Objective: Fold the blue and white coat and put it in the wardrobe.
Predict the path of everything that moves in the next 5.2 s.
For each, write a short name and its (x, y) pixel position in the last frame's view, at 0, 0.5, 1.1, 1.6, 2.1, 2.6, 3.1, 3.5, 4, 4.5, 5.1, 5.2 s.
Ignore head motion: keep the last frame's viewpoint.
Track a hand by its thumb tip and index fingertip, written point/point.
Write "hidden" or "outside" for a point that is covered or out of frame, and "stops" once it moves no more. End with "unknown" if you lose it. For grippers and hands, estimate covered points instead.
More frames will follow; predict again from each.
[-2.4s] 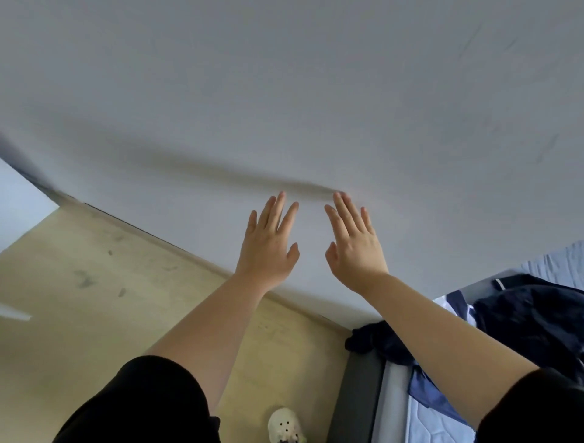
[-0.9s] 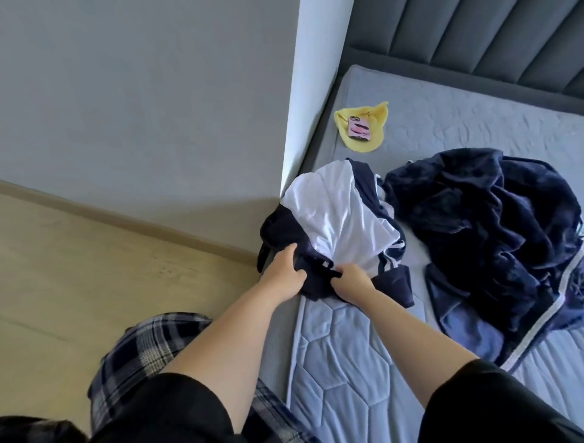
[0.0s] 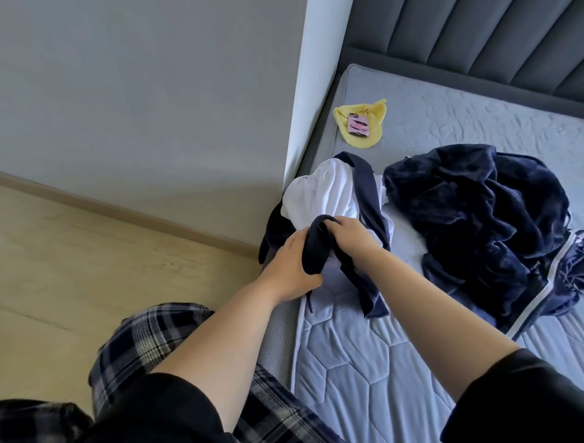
blue and white zip jacket: (330, 215) (329, 223) (330, 230) (330, 234) (326, 236) (327, 226) (324, 221) (326, 224) (328, 223) (327, 221) (326, 224) (325, 227)
left hand: (323, 273)/(324, 232) (298, 251)/(311, 252) (297, 264)/(304, 266) (280, 268)/(279, 255) (255, 248)/(256, 243) (240, 246)/(251, 245) (319, 266)/(315, 267) (289, 241)/(301, 239) (266, 240)/(284, 232) (275, 237)/(283, 227) (285, 242)/(293, 242) (285, 241)/(295, 243)
right hand: (325, 221)/(321, 233) (306, 272)/(320, 256) (348, 280)/(344, 285) (372, 275)/(371, 268) (363, 328)/(378, 317) (384, 277)/(385, 255) (356, 253)/(351, 228) (335, 257)/(349, 257) (350, 264)/(344, 286) (345, 264)/(345, 275) (399, 247)/(394, 249) (394, 244)/(389, 240)

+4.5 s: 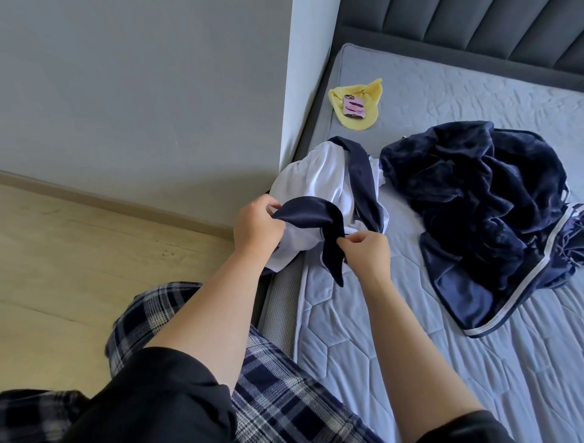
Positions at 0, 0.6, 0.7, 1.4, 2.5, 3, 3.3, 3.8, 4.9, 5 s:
blue and white zip jacket: (324, 203) (323, 206) (322, 209) (290, 207) outside outside outside outside hidden hidden
left hand: (272, 220)/(280, 210) (283, 225)/(291, 224) (283, 224)/(292, 225) (244, 166)/(253, 172) unknown
right hand: (343, 244)/(344, 255) (397, 226)/(391, 228) (391, 222)/(386, 218) (310, 161)/(304, 157) outside outside outside outside unknown

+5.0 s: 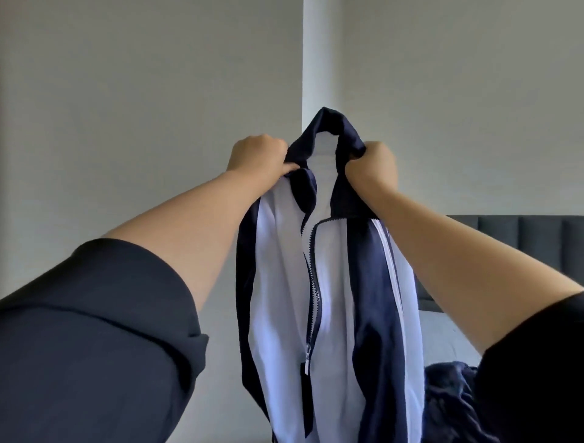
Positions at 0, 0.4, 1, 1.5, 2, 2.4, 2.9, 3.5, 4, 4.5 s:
blue and white zip jacket: (328, 292) (379, 421) outside outside outside outside outside outside outside outside
left hand: (299, 162)/(276, 162) (342, 302)/(329, 297) (337, 326)/(337, 332) outside outside outside outside outside outside outside
right hand: (359, 166)/(357, 167) (384, 297)/(394, 298) (375, 323)/(379, 332) outside outside outside outside outside outside outside

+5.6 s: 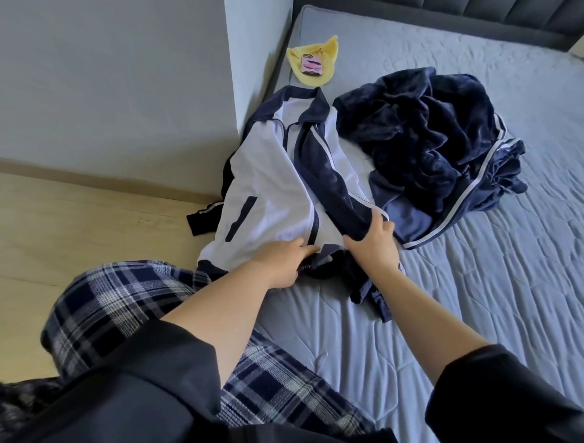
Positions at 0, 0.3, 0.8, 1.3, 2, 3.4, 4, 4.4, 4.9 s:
blue and white zip jacket: (294, 192) (301, 191) (309, 190) (311, 194) (310, 216) (311, 202) (307, 193) (313, 201) (311, 203)
left hand: (293, 264)/(322, 243) (306, 284)/(300, 273) (329, 257)/(324, 256) (301, 274)/(304, 269) (306, 265)/(293, 275) (293, 178)/(283, 166) (282, 175)/(276, 161) (334, 193)/(335, 169) (319, 195)/(316, 178)
right hand: (352, 236)/(366, 218) (440, 167)/(434, 163) (348, 225)/(344, 239) (391, 258)/(391, 249) (352, 257)/(372, 277) (337, 155)/(332, 147) (309, 127)/(306, 135) (376, 156)/(371, 161) (421, 126)/(416, 144)

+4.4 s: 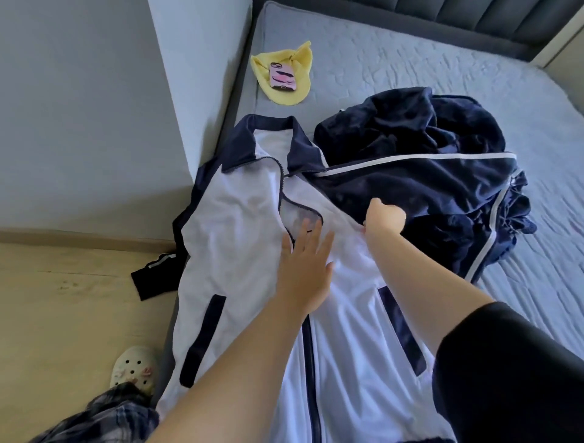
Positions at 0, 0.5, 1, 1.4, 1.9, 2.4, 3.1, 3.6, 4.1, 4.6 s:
blue and white zip jacket: (303, 279) (300, 282) (300, 288) (298, 307) (297, 301) (295, 283) (294, 276) (294, 274) (299, 264) (291, 248)
left hand: (328, 260)/(327, 228) (307, 262)/(301, 235) (251, 230)/(258, 224) (219, 233)/(236, 237) (253, 260)/(261, 237) (288, 276)/(269, 240) (297, 276)/(261, 227) (296, 275)/(261, 226) (301, 246)/(254, 204) (290, 260)/(255, 209)
right hand: (376, 205)/(368, 210) (435, 174)/(424, 190) (378, 149)/(383, 125) (307, 291)/(290, 264) (416, 156)/(422, 150) (287, 253)/(306, 253) (293, 249)/(299, 246) (302, 246)/(303, 244) (302, 223)/(305, 226) (295, 147)/(296, 152)

